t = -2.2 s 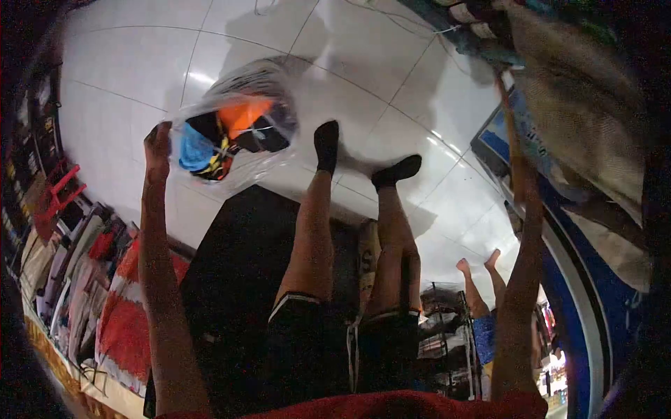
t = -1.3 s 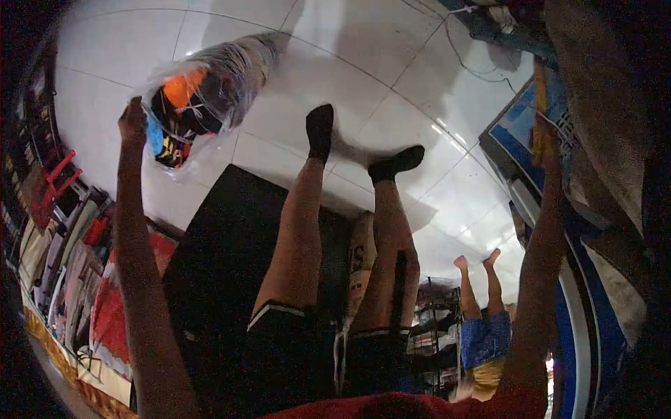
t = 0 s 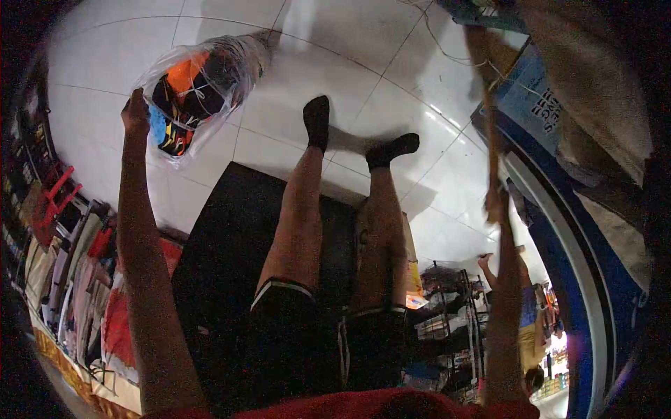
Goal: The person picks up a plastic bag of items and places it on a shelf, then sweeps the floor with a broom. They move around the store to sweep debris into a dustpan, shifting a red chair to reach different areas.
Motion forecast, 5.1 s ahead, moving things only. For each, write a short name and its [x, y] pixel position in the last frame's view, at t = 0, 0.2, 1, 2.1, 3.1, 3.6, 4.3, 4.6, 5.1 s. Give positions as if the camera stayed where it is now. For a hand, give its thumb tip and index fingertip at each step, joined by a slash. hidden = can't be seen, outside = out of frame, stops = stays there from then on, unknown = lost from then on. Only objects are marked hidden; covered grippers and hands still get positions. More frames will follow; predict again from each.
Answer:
clear plastic bag of colorful items: [201, 92] [202, 91] [243, 31] outside outside outside outside outside outside
straw broom: [490, 115] [468, 160] [495, 141] [438, 148] [435, 166] [403, 162] [479, 178] [519, 111] [435, 183]
left hand: [140, 88]/[143, 98] [143, 87]/[145, 96] [187, 6]/[179, 17] outside outside outside [146, 9]/[145, 5] [155, 3]/[150, 6] [162, 5]/[152, 6]
right hand: [491, 189]/[488, 190] [477, 245]/[480, 242] [481, 275]/[488, 258] [426, 285]/[430, 269] [400, 289]/[414, 277] [344, 273]/[350, 259] [441, 239]/[448, 230] [504, 127]/[507, 122] [422, 278]/[427, 270]

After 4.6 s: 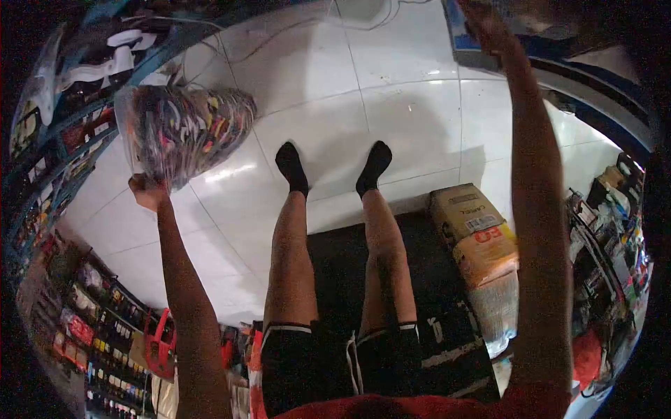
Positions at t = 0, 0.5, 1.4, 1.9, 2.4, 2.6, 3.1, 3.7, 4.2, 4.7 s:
clear plastic bag of colorful items: [183, 128] [189, 130] [187, 135] [192, 129] [194, 156] [230, 165] [387, 180] [441, 56] [460, 59] outside
straw broom: [477, 21] [464, 145] [442, 180] [442, 196] stops
left hand: [148, 172]/[146, 176] [155, 171]/[148, 175] [144, 167]/[152, 168] [171, 181]/[166, 172] [183, 202]/[184, 200] [223, 226]/[223, 224] [431, 217]/[420, 210] [520, 57]/[512, 50] [532, 31]/[532, 31] [522, 46]/[528, 44]
right hand: [474, 49]/[473, 43] [500, 240]/[502, 229] [464, 275]/[470, 262] [373, 191]/[379, 167] [145, 132]/[154, 121] [225, 128]/[235, 133] [444, 231]/[432, 224] [499, 118]/[484, 113] [464, 66]/[463, 60] outside

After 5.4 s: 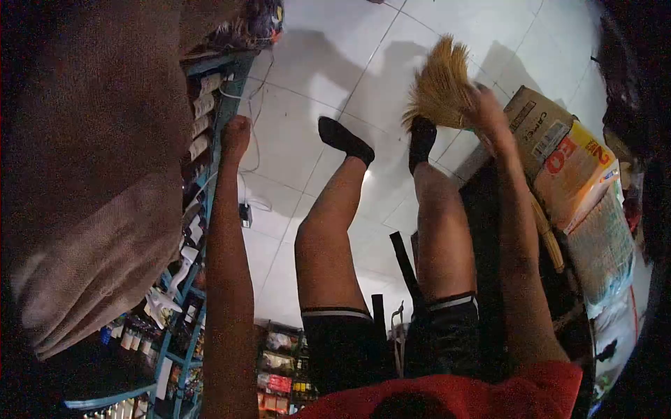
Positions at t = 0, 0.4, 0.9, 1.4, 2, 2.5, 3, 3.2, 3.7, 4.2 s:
straw broom: [493, 141] [488, 143] [494, 165] [474, 192] [276, 201] [387, 146] [321, 189] [418, 141] [361, 248] [462, 152]
thin white cable: [255, 120] [255, 120] [251, 125] [218, 174] [206, 175] [211, 174] [235, 197] [238, 215] stops
left hand: [247, 122]/[246, 121] [266, 145]/[254, 141] [256, 131]/[249, 128] [223, 177]/[226, 180] [205, 177]/[202, 171] [212, 177]/[207, 174] [230, 211]/[227, 205] [240, 237]/[241, 234] [338, 308]/[338, 300] [339, 317]/[338, 309]
right hand: [464, 107]/[466, 84] [508, 212]/[517, 201] [409, 132]/[414, 124] [435, 365]/[447, 345] [296, 239]/[296, 234] [402, 274]/[408, 237] [357, 262]/[354, 241] [458, 236]/[454, 217] [427, 343]/[423, 323] [510, 245]/[507, 225]

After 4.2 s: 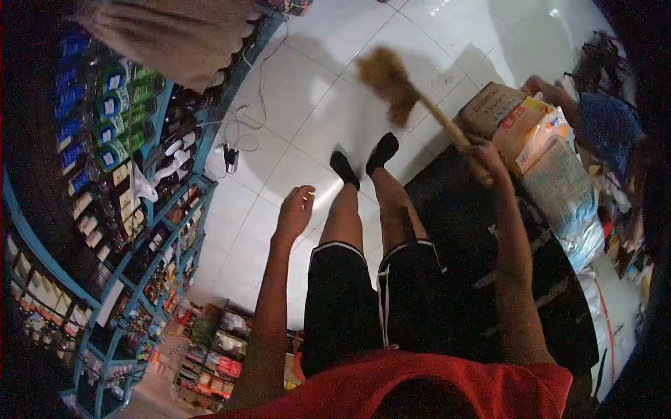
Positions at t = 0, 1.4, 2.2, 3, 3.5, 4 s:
straw broom: [428, 105] [357, 130] [421, 90] [413, 153] [307, 221] [341, 111]
left hand: [312, 196]/[312, 190] [244, 178]/[247, 177] [236, 177]/[241, 176] [259, 221]/[264, 219] [296, 268]/[299, 264] [305, 260]/[307, 256]
right hand: [464, 153]/[460, 142] [415, 221]/[414, 203] [456, 144]/[458, 130] [459, 211]/[461, 191] [343, 220]/[343, 212] [383, 121]/[386, 123]

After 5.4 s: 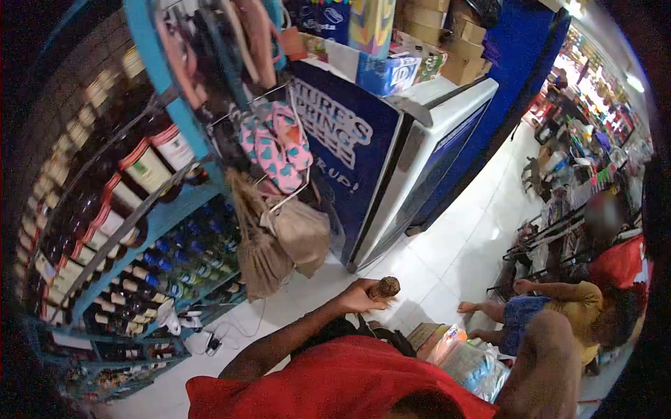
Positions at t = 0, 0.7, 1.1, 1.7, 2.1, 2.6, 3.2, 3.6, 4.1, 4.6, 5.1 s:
straw broom: [384, 289] [455, 224] [529, 165] [543, 138] [549, 130] [551, 120] [571, 134] [583, 152] [589, 163] [598, 172] [606, 179]
left hand: [385, 308]/[387, 293] [466, 235]/[463, 230] [533, 174]/[529, 168] [547, 144]/[545, 142] [551, 134]/[550, 132] [552, 123]/[552, 120] [572, 136]/[572, 135] [583, 154]/[584, 153] [589, 166]/[589, 165] [598, 173]/[598, 174] [604, 183]/[605, 183]

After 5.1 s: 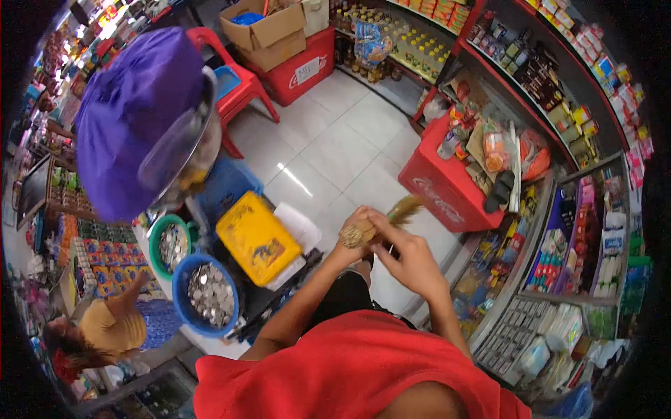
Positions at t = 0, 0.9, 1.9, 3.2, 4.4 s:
straw broom: [377, 224] [330, 69] [266, 47] [321, 108] [313, 382]
blue long-handled dustpan: [224, 81] [224, 81] [215, 77] [388, 163] [355, 382]
left hand: [383, 235]/[385, 224] [348, 79]/[348, 77] [192, 33]/[187, 35] [367, 95]/[363, 98] [362, 374]/[356, 373]
right hand: [379, 251]/[380, 217] [352, 54]/[349, 62] [275, 43]/[276, 47] [320, 105]/[320, 104] [325, 356]/[325, 354]

